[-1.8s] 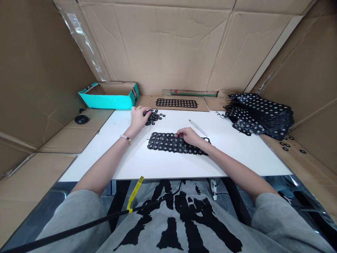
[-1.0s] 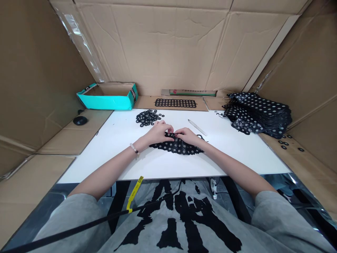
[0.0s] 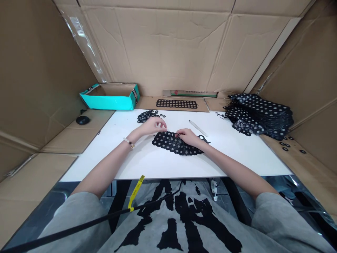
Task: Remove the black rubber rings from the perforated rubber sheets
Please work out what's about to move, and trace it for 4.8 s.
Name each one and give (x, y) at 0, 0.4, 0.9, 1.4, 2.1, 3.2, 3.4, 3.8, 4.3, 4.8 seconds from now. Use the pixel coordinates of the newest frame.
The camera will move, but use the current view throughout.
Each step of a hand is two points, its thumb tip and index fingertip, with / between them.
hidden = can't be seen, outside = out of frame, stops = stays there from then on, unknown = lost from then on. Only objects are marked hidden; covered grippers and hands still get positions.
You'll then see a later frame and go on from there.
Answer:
black perforated rubber sheet: (177, 144) (177, 144) (181, 144) (179, 144) (180, 144) (181, 144) (182, 144) (182, 145) stops
left hand: (166, 130)/(165, 127) (172, 131)/(170, 131) (150, 114)/(149, 113) (173, 137)/(173, 134) (144, 111)/(146, 112) (169, 129)/(170, 129) (170, 129)/(171, 129) (168, 124)/(168, 124) (161, 117)/(161, 118) (150, 115)/(150, 114)
right hand: (181, 136)/(175, 139) (182, 137)/(175, 139) (184, 138)/(178, 139) (183, 137)/(173, 137) (183, 137)/(177, 140) (184, 135)/(176, 136) (179, 131)/(176, 135) (174, 132)/(180, 137) stops

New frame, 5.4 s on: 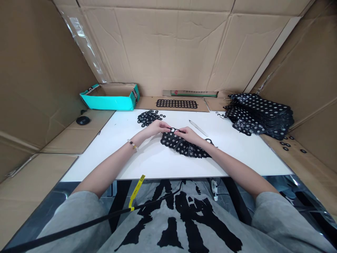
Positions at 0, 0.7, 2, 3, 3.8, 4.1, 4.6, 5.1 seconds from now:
black perforated rubber sheet: (183, 145) (183, 147) (184, 146) (184, 147) (186, 148) (186, 147) (186, 148) (189, 150)
left hand: (170, 131)/(171, 130) (145, 113)/(144, 112) (146, 113)/(146, 108) (146, 112)/(143, 111) (174, 136)/(173, 134) (161, 117)/(159, 118) (144, 113)/(145, 113) (176, 138)/(175, 133)

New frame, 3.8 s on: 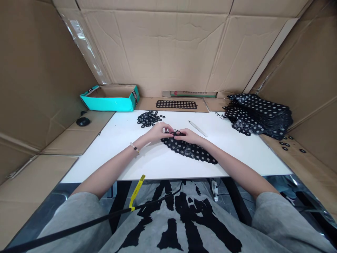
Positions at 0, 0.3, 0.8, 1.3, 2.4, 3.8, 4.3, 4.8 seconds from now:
left hand: (174, 136)/(173, 134) (161, 118)/(159, 118) (144, 114)/(145, 114) (176, 138)/(174, 133) (142, 112)/(140, 111) (178, 138)/(176, 134) (144, 110)/(145, 112) (150, 113)/(150, 109)

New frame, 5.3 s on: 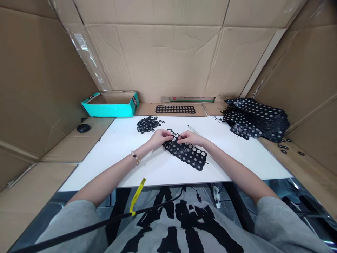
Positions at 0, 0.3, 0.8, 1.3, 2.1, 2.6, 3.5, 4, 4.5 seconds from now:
black perforated rubber sheet: (184, 150) (181, 150) (182, 150) (182, 149) (180, 148) (180, 147) (179, 147) (178, 146) (173, 144)
left hand: (174, 138)/(173, 138) (145, 115)/(142, 116) (161, 127)/(159, 124) (176, 139)/(175, 137) (159, 123)/(157, 121) (172, 134)/(172, 136) (171, 134)/(171, 130) (173, 136)/(174, 139) unknown

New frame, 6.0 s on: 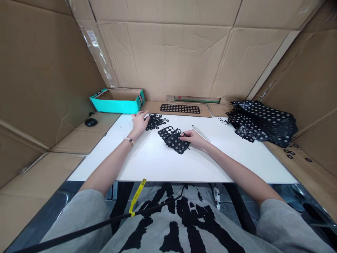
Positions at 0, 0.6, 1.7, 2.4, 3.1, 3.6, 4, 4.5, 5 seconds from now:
left hand: (149, 116)/(150, 112) (178, 133)/(177, 134) (175, 133)/(176, 128) unknown

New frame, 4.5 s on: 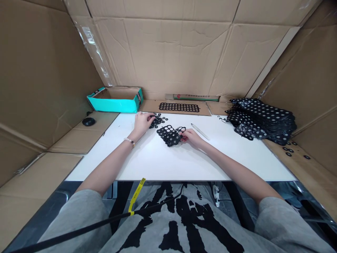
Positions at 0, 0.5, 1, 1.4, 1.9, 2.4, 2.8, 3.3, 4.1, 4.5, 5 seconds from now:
left hand: (156, 118)/(156, 117) (179, 138)/(177, 137) (177, 132)/(177, 136) (177, 135)/(178, 137) (177, 135)/(177, 137) (149, 117)/(149, 116) (162, 119)/(161, 119) (176, 130)/(175, 131) (176, 136)/(174, 135) (170, 126)/(169, 127) (156, 119)/(156, 118)
right hand: (181, 134)/(179, 136) (178, 134)/(179, 138) (179, 133)/(182, 137) (178, 135)/(180, 137) (179, 137)/(182, 139) (183, 132)/(184, 131) (181, 136)/(184, 132) (181, 138)/(180, 134) stops

